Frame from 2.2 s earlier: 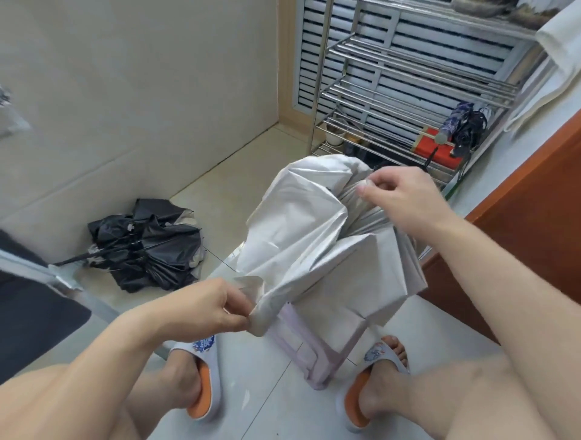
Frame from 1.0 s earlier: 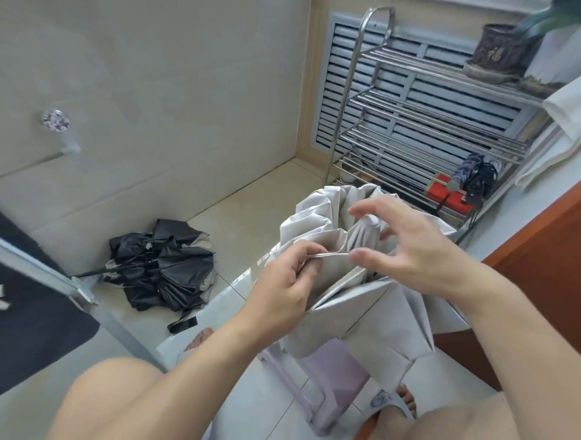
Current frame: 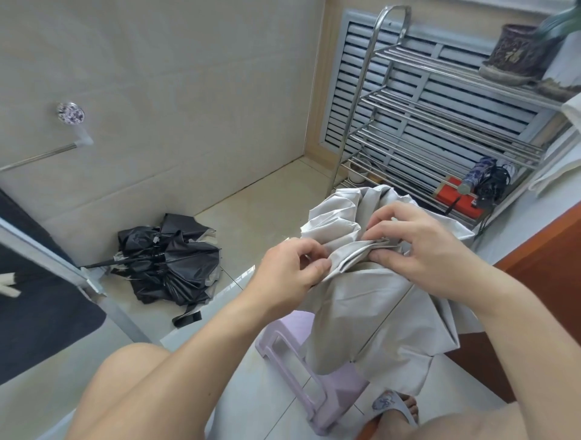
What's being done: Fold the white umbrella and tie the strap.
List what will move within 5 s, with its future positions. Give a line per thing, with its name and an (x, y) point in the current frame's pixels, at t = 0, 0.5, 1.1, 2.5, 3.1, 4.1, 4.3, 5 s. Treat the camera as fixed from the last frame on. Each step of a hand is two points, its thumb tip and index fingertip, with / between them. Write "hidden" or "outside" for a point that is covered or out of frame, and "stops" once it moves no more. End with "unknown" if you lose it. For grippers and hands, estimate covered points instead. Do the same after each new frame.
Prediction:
white folding umbrella: (377, 281) (361, 274) (397, 283) (400, 293) (406, 301) (390, 309) (390, 310) (394, 309)
left hand: (327, 260)/(330, 263) (287, 232)/(294, 227) (305, 276)/(331, 269) (332, 320)/(317, 250) (305, 277)/(305, 260) (355, 249)/(342, 252) (344, 237)/(340, 249) (339, 267)/(326, 275)
right hand: (366, 253)/(361, 243) (386, 226)/(370, 229) (401, 233)/(391, 213) (430, 228)/(419, 225) (436, 245)/(423, 246) (368, 295)/(370, 221) (373, 285)/(366, 251) (395, 239)/(378, 258)

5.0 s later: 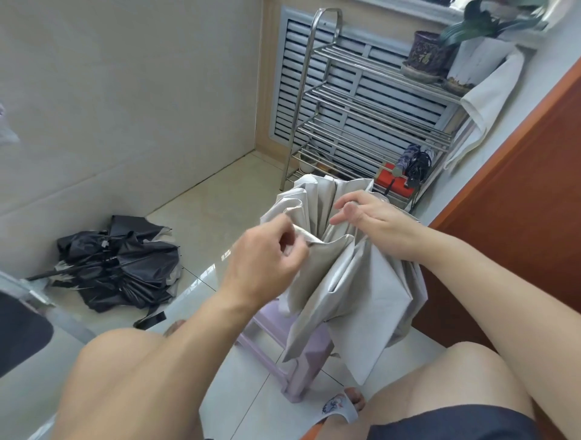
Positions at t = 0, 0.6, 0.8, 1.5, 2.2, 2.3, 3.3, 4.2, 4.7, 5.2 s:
white folding umbrella: (345, 265) (339, 267) (340, 267) (341, 263) (332, 261) (327, 262) (333, 258) (334, 264) stops
left hand: (298, 237)/(288, 244) (317, 244)/(317, 229) (317, 248)/(332, 230) (301, 252)/(307, 230) (254, 234)/(267, 232) (238, 231)/(257, 233) (276, 255)/(255, 229) (288, 223)/(289, 235) (289, 241)/(293, 218) (277, 229)/(277, 235)
right hand: (341, 208)/(329, 228) (330, 212)/(321, 231) (333, 209)/(322, 231) (339, 203)/(327, 226) (339, 208)/(329, 225) (343, 219)/(329, 226) (330, 210)/(326, 221) (324, 231)/(323, 236) (337, 229)/(335, 239) (326, 219)/(326, 234)

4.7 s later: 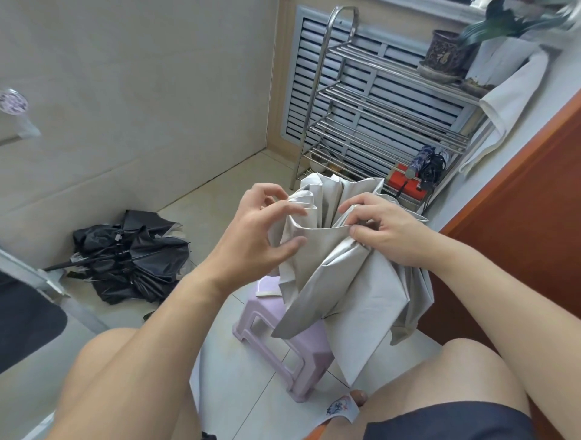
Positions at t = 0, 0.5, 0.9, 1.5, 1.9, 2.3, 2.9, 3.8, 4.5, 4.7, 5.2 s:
white folding umbrella: (350, 267) (348, 268) (349, 268) (349, 269) (345, 265) (346, 264) (341, 262) (336, 263) (356, 258) (358, 256) (362, 259)
left hand: (302, 241)/(306, 218) (290, 229)/(290, 235) (307, 242)/(304, 251) (285, 236)/(294, 234) (298, 241)/(309, 218) (300, 241)/(301, 223) (300, 241)/(288, 231) (305, 221)/(304, 215) (283, 267)/(291, 269) (292, 260)/(292, 267) (319, 247)/(326, 244)
right hand: (350, 230)/(349, 241) (340, 220)/(338, 235) (327, 247)/(320, 210) (329, 249)/(316, 206) (335, 236)/(317, 205) (337, 231)/(327, 214) (335, 215)/(336, 210) (329, 213)/(332, 212) (366, 205)/(370, 207) (368, 206)/(373, 209) (375, 208)/(380, 213)

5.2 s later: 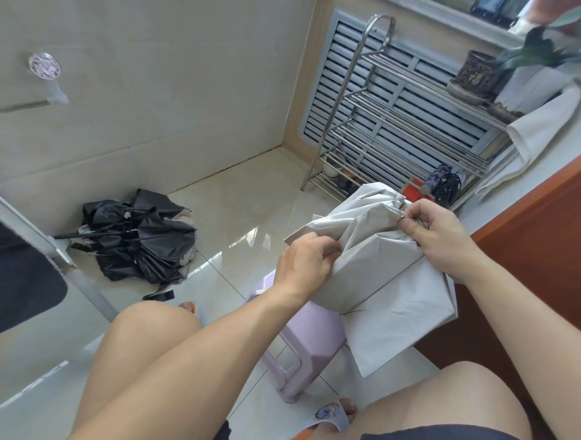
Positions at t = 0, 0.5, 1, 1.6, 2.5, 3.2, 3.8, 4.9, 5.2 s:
white folding umbrella: (379, 268) (382, 271) (367, 272) (362, 275) (332, 258) (319, 293) (316, 288) (309, 289) (307, 287)
left hand: (337, 250)/(343, 249) (271, 261)/(275, 265) (301, 229)/(310, 218) (317, 236)/(317, 244) (326, 220)/(335, 224) (280, 267)/(302, 272) stops
right hand: (399, 219)/(403, 225) (408, 221)/(412, 226) (379, 235)/(382, 237) (366, 250)/(366, 249) (377, 239)/(376, 210) (328, 223)/(289, 240) (347, 235)/(330, 220) (328, 247)/(300, 252) (328, 250)/(294, 221)

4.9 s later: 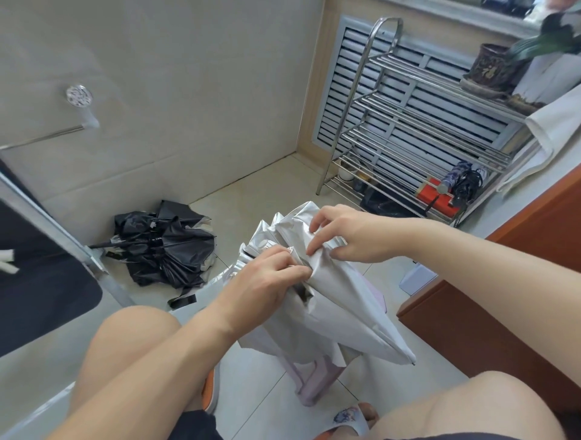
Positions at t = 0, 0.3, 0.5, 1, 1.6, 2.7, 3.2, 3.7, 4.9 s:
white folding umbrella: (313, 290) (311, 289) (309, 290) (309, 289) (309, 289) (370, 279) (373, 274) (368, 274) (331, 207)
left hand: (283, 268)/(302, 274) (284, 270)/(306, 272) (282, 268)/(305, 272) (282, 269)/(303, 274) (290, 270)/(313, 273) (313, 279)/(305, 253) (314, 269)/(325, 255) (294, 266)/(295, 265) (290, 203)/(290, 208)
right hand: (331, 250)/(304, 255) (331, 253)/(297, 226) (320, 255)/(317, 231) (316, 262)/(309, 246) (321, 250)/(308, 248) (366, 222)/(369, 214) (371, 225)/(371, 215) (363, 219)/(361, 212) (382, 190)/(384, 187)

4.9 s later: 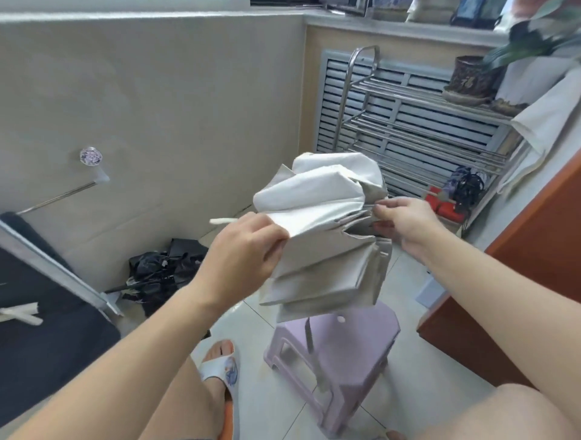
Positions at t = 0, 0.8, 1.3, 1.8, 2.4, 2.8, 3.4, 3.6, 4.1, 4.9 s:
white folding umbrella: (322, 234) (349, 322) (348, 321) (347, 321) (352, 317) (353, 312) (357, 314) (358, 313) (362, 310) (347, 330)
left hand: (280, 236)/(281, 240) (346, 397)/(348, 371) (317, 271)/(311, 285) (334, 285)/(329, 291) (321, 257)/(326, 256) (330, 254)/(334, 254) (325, 252)/(332, 252) (324, 253)/(330, 252) (329, 268)/(332, 271) (299, 355)/(298, 361)
right hand: (372, 211)/(374, 207) (394, 318)/(392, 326) (386, 317)/(381, 326) (383, 325)/(393, 319) (406, 294)/(403, 293) (394, 288)/(400, 293) (396, 290)/(399, 286) (405, 299)/(409, 286) (403, 312)/(403, 311) (412, 301)/(412, 308)

